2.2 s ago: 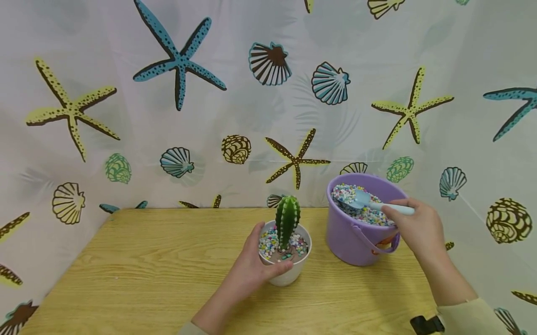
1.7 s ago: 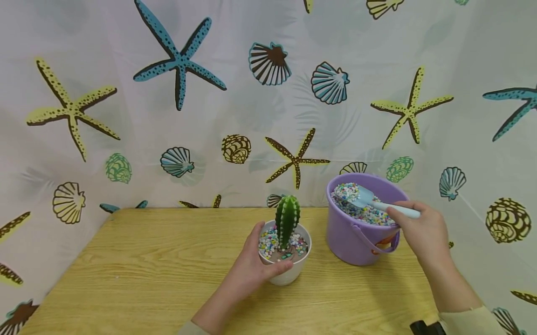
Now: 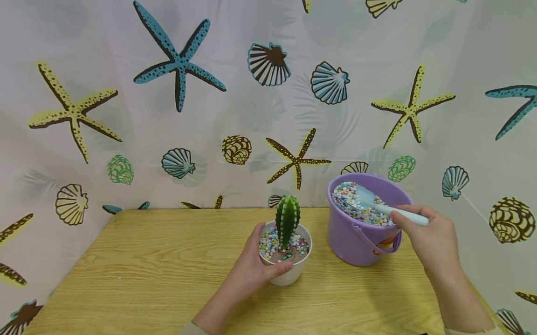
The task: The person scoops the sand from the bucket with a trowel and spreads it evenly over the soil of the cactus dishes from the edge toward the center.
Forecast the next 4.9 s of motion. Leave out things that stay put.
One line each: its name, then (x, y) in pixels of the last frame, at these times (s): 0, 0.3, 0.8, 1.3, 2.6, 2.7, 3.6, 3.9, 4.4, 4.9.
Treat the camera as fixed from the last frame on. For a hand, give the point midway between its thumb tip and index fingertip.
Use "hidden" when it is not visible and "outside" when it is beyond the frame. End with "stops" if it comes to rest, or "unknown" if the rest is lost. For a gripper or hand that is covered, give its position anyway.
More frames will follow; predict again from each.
light blue trowel: (382, 207) (376, 211) (364, 219) (352, 228) (335, 240) stops
right hand: (366, 206) (363, 209) (354, 216) (343, 223) (328, 233) stops

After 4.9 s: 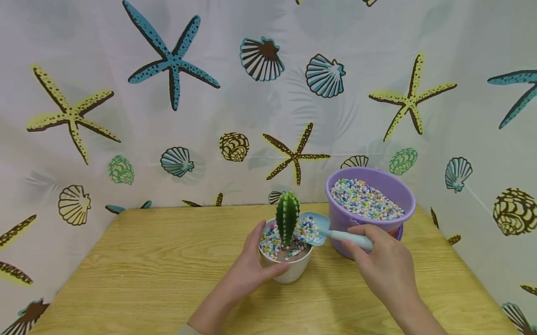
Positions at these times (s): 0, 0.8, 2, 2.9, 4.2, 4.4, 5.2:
light blue trowel: (331, 234) (332, 232) (330, 232) (328, 231) (327, 231) (328, 230) (342, 220)
right hand: (324, 230) (324, 230) (322, 232) (319, 232) (316, 231) (317, 231) (335, 223)

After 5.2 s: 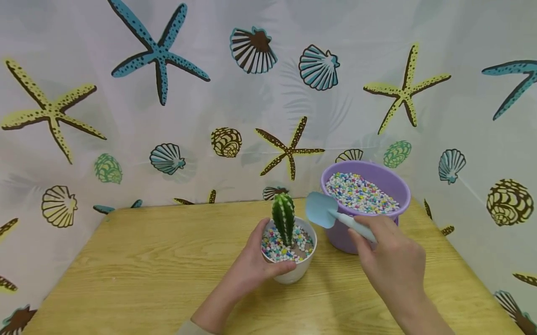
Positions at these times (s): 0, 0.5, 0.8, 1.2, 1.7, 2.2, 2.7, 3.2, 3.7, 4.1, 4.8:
light blue trowel: (338, 216) (365, 198) (377, 189) (386, 190) (395, 190) (398, 194) (401, 196) (393, 199) (385, 199) (379, 198) (377, 199)
right hand: (331, 219) (357, 204) (368, 192) (373, 191) (379, 190) (383, 191) (386, 192) (378, 194) (370, 193) (363, 192) (361, 194)

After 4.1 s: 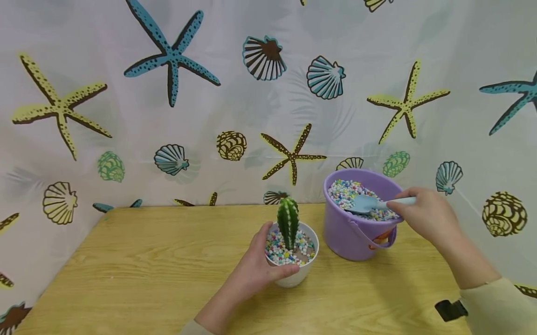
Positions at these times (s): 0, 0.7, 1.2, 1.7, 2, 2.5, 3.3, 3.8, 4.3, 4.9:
light blue trowel: (380, 205) (378, 205) (372, 203) (370, 201) (368, 200) (368, 199) (371, 198) (377, 198) (381, 199) (384, 201)
right hand: (365, 199) (362, 201) (357, 199) (355, 198) (353, 197) (354, 196) (357, 195) (365, 196) (368, 198) (370, 201)

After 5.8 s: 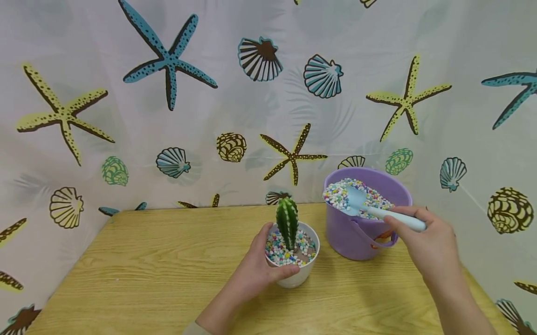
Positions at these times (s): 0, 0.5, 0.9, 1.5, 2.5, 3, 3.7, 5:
light blue trowel: (371, 210) (360, 220) (353, 226) (341, 230) (334, 234) (333, 233) (335, 231) (335, 228)
right hand: (362, 207) (351, 216) (344, 220) (334, 225) (327, 229) stops

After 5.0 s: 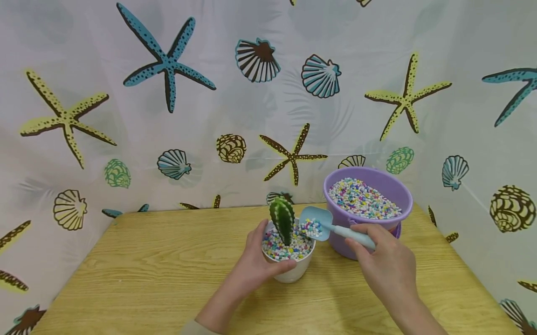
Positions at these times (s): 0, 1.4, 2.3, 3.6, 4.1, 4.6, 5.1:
light blue trowel: (334, 228) (331, 227) (328, 227) (326, 226) (338, 220) (353, 206) (376, 191)
right hand: (327, 227) (323, 229) (322, 230) (319, 230) (331, 224) (345, 211) (366, 194)

